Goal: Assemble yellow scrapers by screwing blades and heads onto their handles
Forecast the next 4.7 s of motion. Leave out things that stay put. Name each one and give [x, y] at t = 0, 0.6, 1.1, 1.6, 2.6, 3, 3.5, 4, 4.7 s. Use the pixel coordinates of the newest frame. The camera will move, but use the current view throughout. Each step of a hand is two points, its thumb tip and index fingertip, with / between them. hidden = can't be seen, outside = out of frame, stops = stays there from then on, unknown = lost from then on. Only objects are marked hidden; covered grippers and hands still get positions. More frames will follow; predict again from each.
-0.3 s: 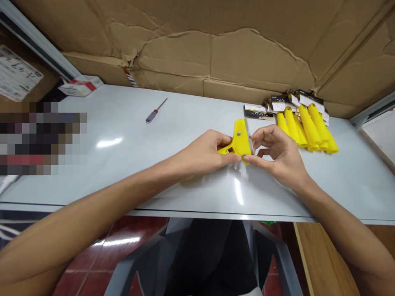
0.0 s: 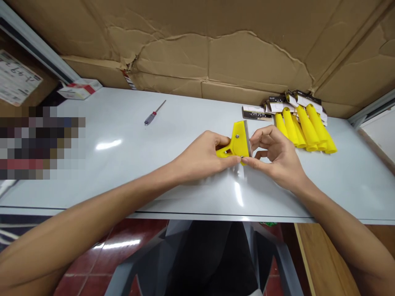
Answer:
yellow scraper: [233, 147] [233, 146] [235, 145] [236, 156] [238, 167] [238, 166] [239, 167] [238, 167] [242, 155]
green and yellow screwdriver: [264, 137] [264, 137] [264, 137] [264, 137] [276, 127] [275, 126] [275, 124] [274, 125] [261, 109]
left hand: [240, 160]/[235, 162] [239, 158]/[235, 160] [236, 152]/[223, 156] [233, 147]/[229, 152] [237, 155]/[229, 159] [237, 155]/[229, 159] [237, 155]/[230, 159] [237, 155]/[230, 159] [239, 144]/[233, 151]
right hand: [237, 165]/[253, 144] [236, 163]/[244, 157] [244, 154]/[247, 158] [263, 140]/[252, 135] [273, 122]/[291, 105] [272, 121]/[292, 104] [276, 124]/[285, 96] [273, 127]/[289, 95] [253, 123]/[273, 76]

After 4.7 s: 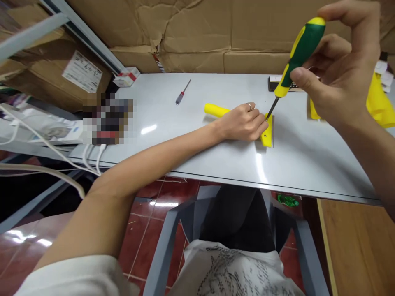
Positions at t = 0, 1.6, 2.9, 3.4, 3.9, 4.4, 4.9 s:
green and yellow screwdriver: [294, 64] [312, 76] [309, 78] [304, 77] [302, 80] [307, 78] [306, 79]
right hand: [282, 88]/[315, 21] [307, 106]/[364, 28] [297, 109]/[377, 31] [312, 111]/[351, 34] [316, 107]/[348, 41] [315, 84]/[353, 32] [320, 86]/[361, 33]

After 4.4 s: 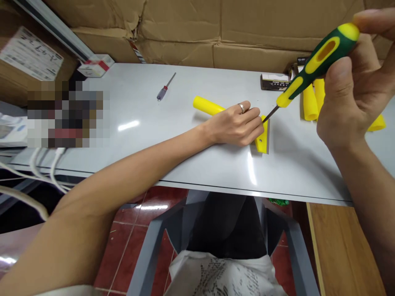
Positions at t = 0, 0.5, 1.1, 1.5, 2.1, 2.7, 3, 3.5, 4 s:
yellow scraper: [261, 137] [261, 137] [260, 136] [261, 135] [259, 136] [259, 137] [261, 136] [257, 129] [251, 126]
green and yellow screwdriver: [309, 72] [309, 72] [307, 71] [309, 68] [313, 67] [315, 67] [316, 66] [302, 78] [310, 75]
left hand: [259, 125]/[252, 129] [261, 123]/[252, 130] [257, 125]/[250, 129] [257, 125]/[252, 127] [256, 124]/[254, 126] [257, 125]/[252, 128] [257, 124]/[253, 127] [260, 142]/[261, 115] [240, 126]/[244, 121]
right hand: [316, 80]/[365, 15] [323, 82]/[379, 14] [324, 78]/[352, 14] [309, 100]/[359, 14] [309, 96]/[372, 15] [306, 95]/[367, 16] [304, 105]/[363, 16] [294, 100]/[330, 38] [306, 90]/[329, 42]

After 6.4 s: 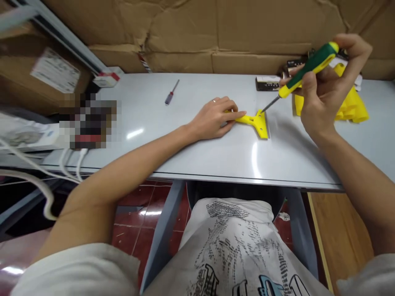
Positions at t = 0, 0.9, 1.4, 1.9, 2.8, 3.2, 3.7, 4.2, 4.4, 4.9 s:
green and yellow screwdriver: [301, 76] [304, 75] [303, 74] [302, 73] [296, 79] [294, 78] [291, 77] [290, 75] [302, 63] [288, 81]
right hand: [304, 79]/[335, 41] [301, 92]/[341, 45] unknown

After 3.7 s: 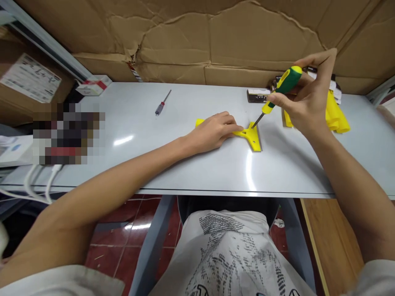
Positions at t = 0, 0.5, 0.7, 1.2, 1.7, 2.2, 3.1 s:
green and yellow screwdriver: [278, 94] [278, 93] [288, 83] [276, 97] [273, 98] [277, 98] [278, 93]
right hand: [263, 102]/[293, 71] [272, 99]/[294, 55] [283, 96]/[311, 50] [277, 103]/[292, 65] [273, 107]/[281, 72] [257, 110]/[280, 65] [270, 109]/[299, 56]

